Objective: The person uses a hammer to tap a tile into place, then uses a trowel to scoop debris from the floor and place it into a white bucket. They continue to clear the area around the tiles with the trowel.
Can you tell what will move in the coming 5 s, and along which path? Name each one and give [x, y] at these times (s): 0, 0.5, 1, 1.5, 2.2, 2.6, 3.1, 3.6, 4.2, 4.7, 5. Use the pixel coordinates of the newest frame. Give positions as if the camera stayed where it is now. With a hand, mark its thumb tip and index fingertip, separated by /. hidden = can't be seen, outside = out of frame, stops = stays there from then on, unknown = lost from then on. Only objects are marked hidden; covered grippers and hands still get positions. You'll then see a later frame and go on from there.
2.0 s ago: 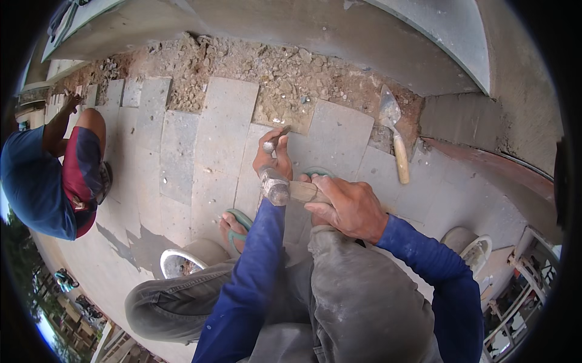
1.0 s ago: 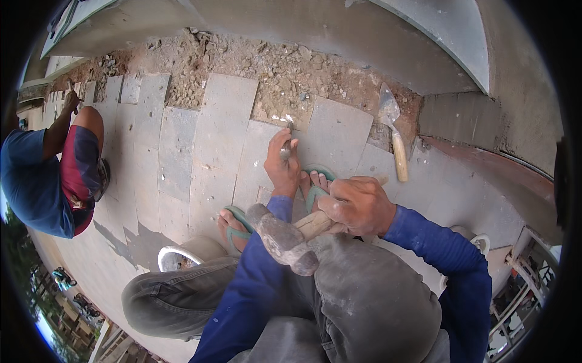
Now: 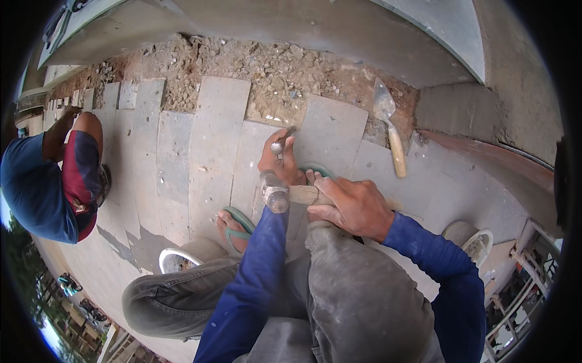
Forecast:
ball-peen hammer with wooden handle: [301, 194] [315, 229] [324, 162] [316, 195] [319, 178] [314, 182] [314, 187] [307, 199] [305, 193] [305, 196] [314, 187]
steel chisel: [283, 141] [293, 148] [290, 147] [279, 139] [299, 144] [298, 148] [295, 151] [293, 140] [296, 139] [296, 139] [294, 133]
left hand: [291, 138]/[283, 134] [303, 143]/[295, 138] [296, 145]/[292, 137] [286, 134]/[281, 131] [307, 142]/[299, 136] [305, 146]/[299, 141] [303, 150]/[296, 141] [300, 142]/[295, 133] [302, 141]/[297, 130] [304, 142]/[296, 129] [302, 130]/[295, 121]
right hand: [311, 215]/[318, 188] [324, 222]/[331, 199] [337, 182]/[347, 159] [322, 216]/[326, 180] [333, 195]/[338, 178] [333, 195]/[338, 180] [332, 204]/[336, 188] [321, 216]/[329, 192] [322, 200]/[321, 182] [323, 197]/[325, 178] [327, 200]/[333, 178]

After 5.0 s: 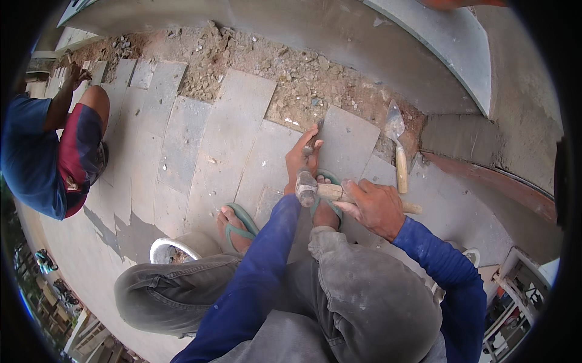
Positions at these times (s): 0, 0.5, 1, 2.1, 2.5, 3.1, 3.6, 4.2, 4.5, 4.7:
ball-peen hammer with wooden handle: [329, 191] [364, 163] [203, 113] [166, 131] [201, 92] [231, 161] [244, 147] [336, 131] [382, 189] [385, 210]
steel chisel: [313, 139] [253, 111] [241, 119] [242, 122] [238, 123] [266, 125] [260, 126] [265, 97] [248, 109] [236, 119]
left hand: [321, 137]/[315, 127] [251, 105]/[252, 108] [260, 108]/[257, 110] [266, 113]/[263, 115] [257, 111]/[256, 111] [280, 119]/[272, 115] [271, 122]/[265, 117] [253, 90]/[257, 90] [246, 80]/[240, 67] [232, 103]/[226, 93]
right hand: [340, 206]/[348, 185] [361, 182]/[368, 167] [259, 113]/[269, 87] [217, 127]/[233, 103] [250, 93]/[266, 72] [281, 171]/[280, 145] [287, 167]/[283, 148] [326, 155]/[340, 148] [360, 195]/[370, 190] [365, 211]/[375, 210]

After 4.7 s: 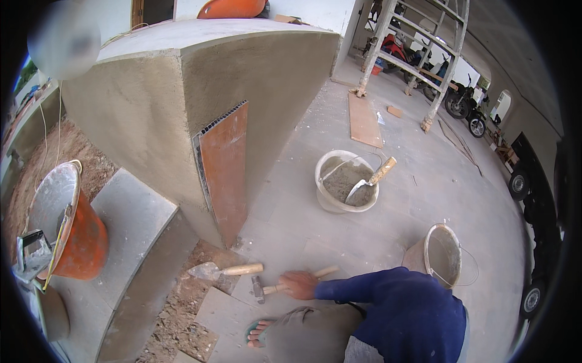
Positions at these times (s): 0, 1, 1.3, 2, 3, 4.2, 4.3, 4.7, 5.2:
pointed trowel with wooden handle: [224, 271] [231, 261] [229, 258] [202, 323] [195, 318] [186, 313] [177, 305] [186, 313] [175, 308]
left hand: outside outside outside outside [253, 361]/outside [231, 340]/[213, 354] [232, 342]/[214, 355] [228, 350]/outside outside
right hand: [284, 292]/[283, 283] [261, 260]/[256, 251] [249, 257]/[241, 247] [207, 316]/[200, 312] [197, 309]/[189, 303] [191, 306]/[186, 296] [183, 300]/[178, 288] [190, 305]/[186, 295] [180, 305]/[176, 295]

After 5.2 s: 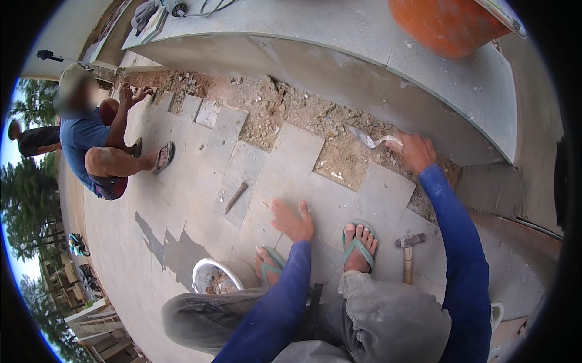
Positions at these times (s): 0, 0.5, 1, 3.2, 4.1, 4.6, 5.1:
steel chisel: [236, 197] [236, 197] [236, 197] [236, 197] [203, 20] [250, 94] [250, 94]
pointed trowel with wooden handle: [383, 140] [384, 165] [388, 176] [358, 164] [358, 164] [358, 164] [360, 160]
white bucket of rubble: [221, 278] [221, 278] [221, 278] [221, 278] [217, 271] [219, 194] [214, 191]
left hand: [302, 201]/[274, 199] [337, 173]/[317, 152] [298, 115]/[286, 105] [233, 336]/[240, 355] [242, 298]/[237, 290] [220, 231]/[217, 227] [267, 129]/[266, 118]
right hand: [385, 144]/[392, 137] [385, 177]/[394, 171] [368, 184]/[384, 180] [280, 179]/[282, 175] [198, 31]/[203, 25] [315, 114]/[316, 101] [354, 182]/[369, 169]

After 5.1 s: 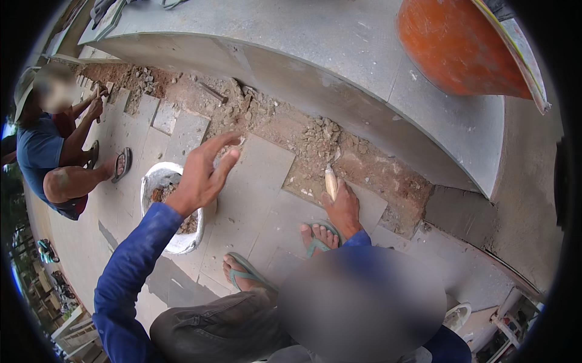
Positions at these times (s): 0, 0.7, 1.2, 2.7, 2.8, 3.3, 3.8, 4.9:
steel chisel: [211, 91] [211, 91] [211, 91] outside outside outside stops
pointed trowel with wooden handle: [329, 172] [331, 167] [234, 194] [322, 184] [315, 181] [296, 127] [322, 150] [347, 163]
left hand: [234, 153]/[231, 135] [307, 123]/[313, 122] [177, 163]/[190, 146] [146, 12]/[138, 23] outside/[148, 4] [213, 99]/[208, 93] [249, 95]/[253, 92] [310, 126]/[311, 121]
right hand: [323, 196]/[338, 181] [326, 177]/[337, 166] [246, 215]/[250, 190] [324, 211]/[330, 188] [319, 208]/[324, 183] [311, 154]/[309, 126] [331, 177]/[334, 153] [345, 178]/[351, 163]

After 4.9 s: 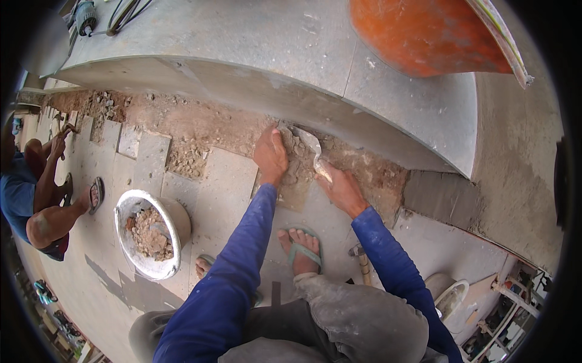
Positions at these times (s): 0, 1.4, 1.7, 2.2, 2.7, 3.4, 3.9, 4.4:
pointed trowel with wooden handle: [317, 162] [310, 172] [310, 165] [162, 239] [250, 192] [296, 132] [311, 160] [336, 168]
large chunk of mortar: hidden [297, 146] [294, 134] [140, 219] [145, 223] stops
left hand: [274, 130]/[275, 125] [287, 141]/[286, 134] [276, 131]/[274, 122] [130, 230]/[125, 220] [186, 216]/[186, 196] [268, 157]/[249, 142] [281, 176]/[272, 157] [292, 174]/[274, 156]
right hand: [317, 177]/[321, 161] [315, 178]/[313, 173] [312, 179]/[310, 169] [172, 253]/[167, 231] [256, 217]/[255, 194] [308, 150]/[301, 133] [327, 176]/[323, 156] [335, 190]/[337, 171]

